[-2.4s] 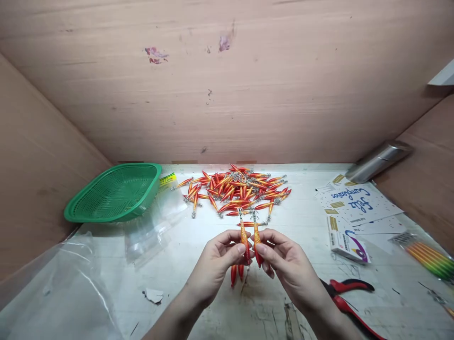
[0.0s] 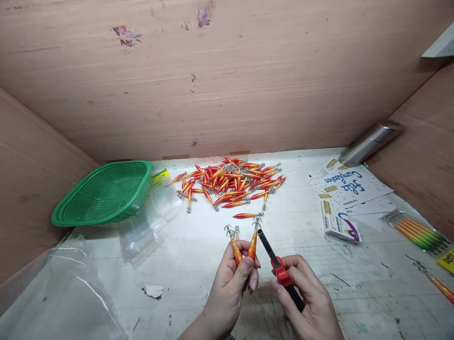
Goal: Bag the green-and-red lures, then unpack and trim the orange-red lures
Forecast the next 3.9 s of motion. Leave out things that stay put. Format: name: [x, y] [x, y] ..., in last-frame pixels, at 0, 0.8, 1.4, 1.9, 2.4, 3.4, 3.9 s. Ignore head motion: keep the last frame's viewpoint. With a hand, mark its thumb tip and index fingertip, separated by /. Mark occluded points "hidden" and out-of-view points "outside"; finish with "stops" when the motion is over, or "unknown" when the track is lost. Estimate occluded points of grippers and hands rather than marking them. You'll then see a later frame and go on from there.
red-and-black pliers: [282, 272] [276, 273] [268, 284] [270, 280] [267, 278] stops
orange-red squid lure: [253, 249] [253, 252] [250, 238] [250, 236] [244, 234] [249, 236] [248, 234]
left hand: [249, 254]/[251, 251] [250, 258]/[252, 257] [237, 253]/[251, 250] [244, 253]/[255, 245] [239, 252]/[251, 258] [244, 254]/[255, 261] [240, 249]/[252, 247]
right hand: [275, 282]/[276, 291] [269, 279]/[268, 292] [267, 293]/[266, 301] [269, 289]/[266, 294] [266, 288]/[265, 293] [265, 287]/[264, 296] [270, 288]/[261, 304]

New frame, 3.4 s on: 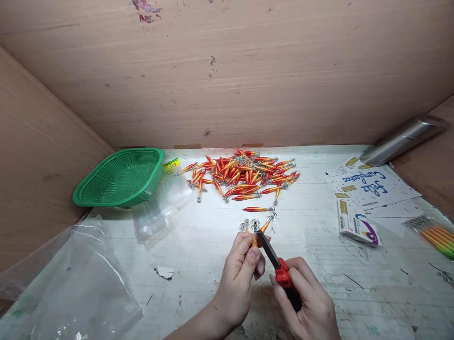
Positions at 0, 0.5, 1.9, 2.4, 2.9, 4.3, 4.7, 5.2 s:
red-and-black pliers: [282, 272] [280, 274] [285, 275] [284, 274] [284, 274] [285, 275] [286, 275] [301, 273]
orange-red squid lure: [264, 229] [263, 226] [252, 242] stops
left hand: [259, 246]/[269, 254] [255, 241]/[265, 240] [266, 249]/[263, 250] [266, 252]/[262, 251] [266, 253]/[264, 250] [268, 256]/[264, 255] [268, 254]/[262, 255] [271, 258]/[263, 256]
right hand: [277, 280]/[276, 289] [284, 281]/[272, 296] [282, 283]/[279, 289] [282, 282]/[280, 287] [281, 284]/[279, 287] [283, 283]/[279, 284] [283, 284]/[278, 284] [302, 283]/[303, 295]

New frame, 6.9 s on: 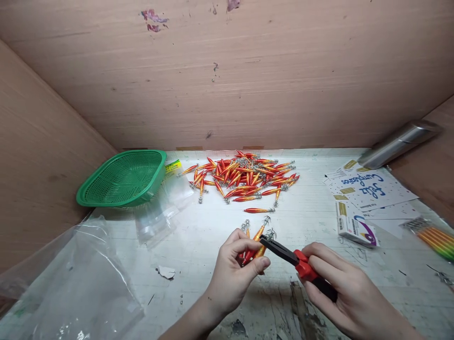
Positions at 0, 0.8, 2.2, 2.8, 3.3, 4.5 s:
red-and-black pliers: [304, 266] [300, 270] [295, 270] [302, 272] [312, 276] [298, 282]
orange-red squid lure: [260, 253] [258, 248] [251, 248] [252, 241] [252, 244] [250, 246]
orange-red squid lure: [255, 241] [256, 235] [248, 234] [258, 229] [263, 230] [246, 241]
left hand: [270, 259]/[265, 255] [267, 252]/[260, 252] [262, 250]/[259, 248] [258, 244]/[259, 238] [255, 239]/[257, 239] [245, 255]/[242, 257]
right hand: [306, 274]/[308, 285] [302, 285]/[301, 266] [295, 282]/[292, 280] [303, 284]/[303, 275] [309, 290]/[296, 278] [292, 295]/[288, 297]

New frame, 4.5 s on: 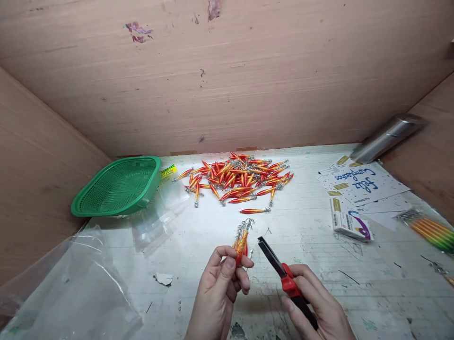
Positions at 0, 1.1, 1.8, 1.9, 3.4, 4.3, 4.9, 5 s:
red-and-black pliers: [289, 281] [281, 280] [282, 282] [282, 282] [337, 263] stops
orange-red squid lure: [241, 247] [250, 254] [253, 255] [253, 254] [230, 246] stops
orange-red squid lure: [237, 243] [223, 241] stops
orange-red squid lure: hidden hidden hidden hidden [212, 197] [242, 252] [243, 256] [244, 256]
orange-red squid lure: [252, 211] [252, 211] [252, 211] [252, 211] [267, 206] [261, 242] [262, 245] [263, 245]
left hand: [236, 257]/[235, 259] [249, 265]/[251, 246] [251, 267]/[252, 249] [255, 268]/[255, 250] [212, 192]/[218, 193] [254, 251]/[256, 233] stops
right hand: [286, 295]/[282, 297] [277, 292]/[271, 299] [279, 292]/[275, 299] [277, 291]/[272, 298] [268, 207]/[267, 209] [268, 249]/[260, 243] [268, 256]/[259, 249] [267, 256]/[260, 250]

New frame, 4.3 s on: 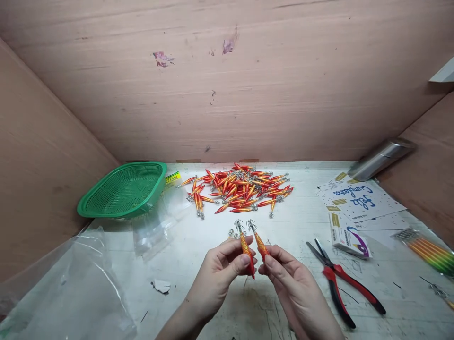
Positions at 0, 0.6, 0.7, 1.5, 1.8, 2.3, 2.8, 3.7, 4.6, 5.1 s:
orange-red squid lure: [247, 252] [248, 255] [248, 255] [218, 250] stops
orange-red squid lure: hidden hidden hidden hidden [223, 207] [221, 205] [217, 202] [240, 249] [245, 259] [246, 256]
orange-red squid lure: [265, 203] [265, 203] [265, 203] [265, 203] [265, 203] [262, 201] [289, 213] [268, 251] [266, 260] [267, 262]
left hand: [255, 257]/[257, 242] [254, 259]/[258, 243] [254, 259]/[259, 244] [218, 245]/[215, 245] [219, 209]/[222, 206] [221, 208]/[219, 207] [220, 203]/[223, 203] [251, 259]/[249, 246] [250, 267]/[253, 247] [253, 269]/[257, 251]
right hand: [268, 257]/[261, 252] [268, 263]/[259, 258] [267, 264]/[260, 258] [260, 254]/[263, 257] [275, 200]/[272, 203] [264, 202]/[265, 202] [284, 211]/[288, 213] [274, 253]/[263, 264] [273, 258]/[259, 277] [274, 260]/[257, 277]

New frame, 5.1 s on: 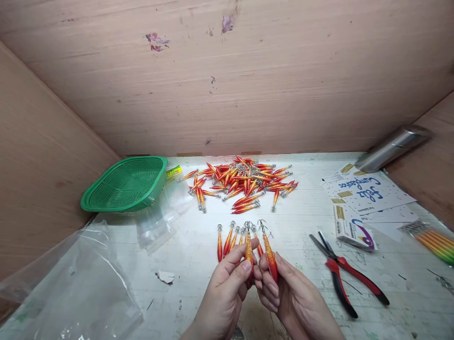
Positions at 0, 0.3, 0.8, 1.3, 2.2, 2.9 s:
orange-red squid lure: [248, 252] [206, 237] [209, 241] [212, 247] stops
orange-red squid lure: [270, 256] [276, 240] [264, 245] [264, 245] hidden hidden
orange-red squid lure: [243, 210] [243, 210] [243, 210] [247, 201] [262, 237] [255, 235]
orange-red squid lure: [275, 198] [275, 198] [275, 198] [281, 193] [276, 245] [277, 245]
left hand: [255, 263]/[260, 244] [213, 242]/[208, 234] [226, 220]/[228, 215] [245, 205]/[243, 206] [266, 240]/[258, 242] [253, 234]/[257, 235]
right hand: [277, 254]/[260, 271] [278, 244]/[278, 255] [282, 208]/[279, 213] [276, 195]/[273, 199] [267, 248]/[270, 248] [267, 248]/[271, 248]

